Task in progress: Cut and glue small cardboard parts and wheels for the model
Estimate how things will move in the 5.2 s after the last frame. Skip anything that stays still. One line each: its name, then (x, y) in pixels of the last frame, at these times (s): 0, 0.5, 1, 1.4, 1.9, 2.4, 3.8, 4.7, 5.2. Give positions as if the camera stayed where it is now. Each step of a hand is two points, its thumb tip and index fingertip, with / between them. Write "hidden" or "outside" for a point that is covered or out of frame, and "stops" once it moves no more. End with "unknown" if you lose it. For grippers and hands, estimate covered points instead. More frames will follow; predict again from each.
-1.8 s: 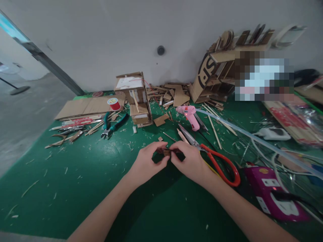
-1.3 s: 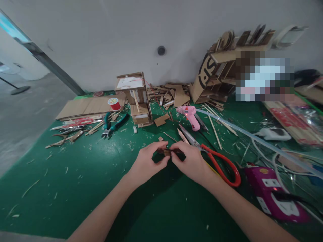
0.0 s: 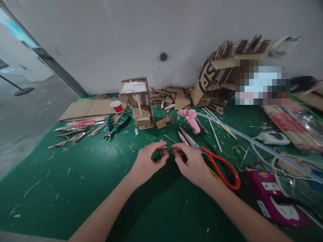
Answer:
flat cardboard rectangle with a hole: (166, 152) (166, 152) (166, 153) (167, 152) (165, 153) (160, 143) (168, 160) stops
cardboard rectangle with glued-on tabs: (170, 151) (169, 151) (168, 152) (171, 152) (171, 155) (173, 153) (168, 150) (159, 147) (157, 150)
left hand: (165, 155)/(167, 144) (165, 156)/(168, 145) (165, 156)/(168, 147) (165, 154)/(165, 142) (160, 155)/(165, 146) (154, 151)/(161, 143) (169, 167)/(157, 163) (155, 154)/(159, 132) (155, 156)/(162, 138)
right hand: (177, 153)/(171, 149) (173, 152)/(170, 152) (173, 152)/(171, 152) (173, 157)/(167, 150) (179, 156)/(172, 151) (185, 150)/(176, 143) (172, 158)/(171, 155) (172, 154)/(168, 149) (172, 154)/(163, 145)

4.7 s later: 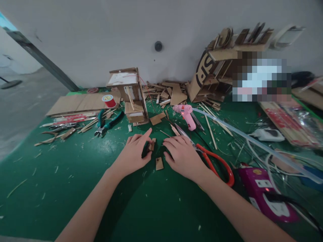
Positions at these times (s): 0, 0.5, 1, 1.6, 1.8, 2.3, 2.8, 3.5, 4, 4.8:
pink hot glue gun: (186, 114) (186, 114) (186, 114) (186, 114) (186, 114) (186, 114) (185, 111) (180, 123) (175, 133) (173, 134)
cardboard rectangle with glued-on tabs: (152, 145) (148, 148) (139, 144) stops
tiny cardboard square: (155, 139) (155, 139) (165, 145) (165, 146) (163, 148) (136, 132) (132, 127) (134, 129) (142, 133) (143, 134)
left hand: (149, 152)/(153, 129) (148, 154)/(155, 135) (147, 150)/(150, 138) (160, 158)/(156, 147) (163, 155)/(163, 148) (136, 133)/(135, 128) (134, 132)/(131, 126) (135, 132)/(135, 126) (142, 136)/(142, 131) (143, 137)/(144, 131)
right hand: (166, 152)/(162, 146) (166, 152)/(157, 143) (170, 148)/(167, 146) (168, 147)/(163, 145) (166, 151)/(161, 143) (187, 127)/(197, 120) (184, 115)/(184, 114) (177, 129)/(176, 131) (175, 139)/(172, 141) (174, 141)/(171, 141)

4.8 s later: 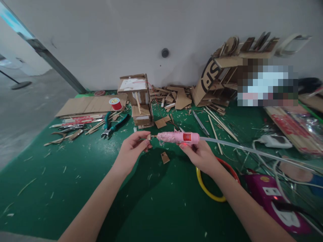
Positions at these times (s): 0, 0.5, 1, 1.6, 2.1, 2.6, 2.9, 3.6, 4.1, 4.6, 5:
pink hot glue gun: (179, 138) (180, 138) (178, 139) (179, 138) (179, 138) (180, 140) (185, 133) (190, 114) (191, 118) stops
tiny cardboard square: (149, 137) (150, 137) (149, 137) (150, 137) (150, 137) (150, 137) (149, 136) (158, 148) (158, 148) (162, 152) (134, 129)
left hand: (150, 140)/(150, 134) (150, 140)/(151, 135) (150, 140)/(151, 135) (150, 139)/(151, 135) (150, 140)/(151, 135) (150, 139)/(151, 135) (150, 139)/(150, 135) (158, 152)/(161, 149) (156, 152)/(160, 148) (158, 156)/(164, 152) (135, 132)/(133, 126)
right hand: (180, 144)/(177, 144) (180, 145)/(178, 144) (179, 146)/(182, 151) (180, 145)/(179, 147) (180, 144)/(179, 147) (180, 146)/(179, 148) (183, 139)/(181, 142) (190, 121)/(189, 120) (192, 135)/(194, 134) (170, 158)/(164, 156) (167, 163)/(165, 154)

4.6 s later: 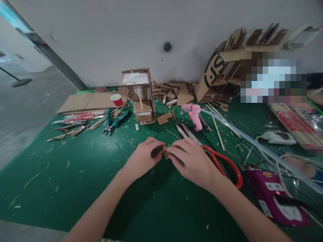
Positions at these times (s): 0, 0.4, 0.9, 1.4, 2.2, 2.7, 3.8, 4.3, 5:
flat cardboard rectangle with a hole: (167, 154) (167, 154) (169, 149) (172, 147) (166, 149) (165, 153) (165, 157) (165, 156) hidden
tiny cardboard square: (164, 148) (137, 125) (148, 131) (153, 135) (165, 140) (149, 130) hidden hidden hidden
left hand: (161, 151)/(167, 147) (138, 127)/(136, 122) (149, 134)/(148, 130) (154, 137)/(154, 134) (165, 143)/(163, 139) (150, 135)/(148, 128) (161, 159)/(165, 161) (161, 158)/(162, 161) (159, 159)/(161, 162)
right hand: (172, 153)/(167, 151) (169, 159)/(167, 150) (167, 154)/(169, 145) (171, 152)/(170, 143) (166, 155)/(165, 145) (169, 158)/(163, 151) stops

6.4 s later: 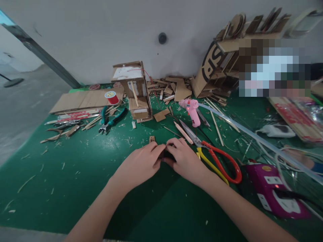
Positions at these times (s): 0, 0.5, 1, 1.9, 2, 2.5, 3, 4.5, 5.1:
flat cardboard rectangle with a hole: hidden (162, 146) (162, 146) (160, 148) (160, 148) (160, 148) (158, 141) (153, 141) (154, 140)
short thin wooden stick: (172, 132) (172, 132) (172, 132) (172, 132) (172, 132) (172, 132) (169, 134) (162, 144) (163, 143)
left hand: (156, 159)/(164, 152) (158, 144)/(160, 136) (161, 145)/(162, 144) (162, 146)/(162, 142) (163, 146)/(162, 143) (163, 147)/(162, 143) (158, 142)/(158, 141) (154, 144)/(155, 143) (155, 141)/(157, 139)
right hand: (166, 157)/(162, 149) (167, 152)/(164, 141) (167, 150)/(163, 139) (164, 151)/(158, 146) (164, 151)/(159, 146) (166, 151)/(159, 148) (175, 141)/(178, 140) (172, 149)/(170, 151) (170, 149)/(170, 151)

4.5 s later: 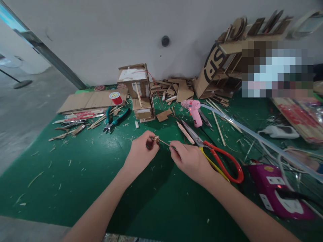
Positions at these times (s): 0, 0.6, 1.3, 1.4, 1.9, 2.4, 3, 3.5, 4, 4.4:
flat cardboard rectangle with a hole: (155, 140) (156, 139) (159, 140) (159, 140) (160, 140) (162, 141) (165, 141) (165, 147) (163, 145) (161, 145)
left hand: (157, 143)/(158, 142) (158, 140)/(160, 138) (159, 142)/(162, 140) (159, 142)/(162, 141) (160, 142)/(163, 141) (161, 143)/(163, 141) (162, 143)/(161, 128) (164, 148)/(167, 141) (162, 147)/(164, 141) (162, 147)/(161, 141)
right hand: (174, 148)/(172, 150) (173, 148)/(173, 151) (175, 146)/(175, 153) (176, 147)/(176, 154) (172, 141)/(176, 148) (173, 147)/(173, 152) (175, 145)/(175, 148) (175, 147)/(175, 152) (176, 145)/(179, 153) (179, 152)/(177, 154)

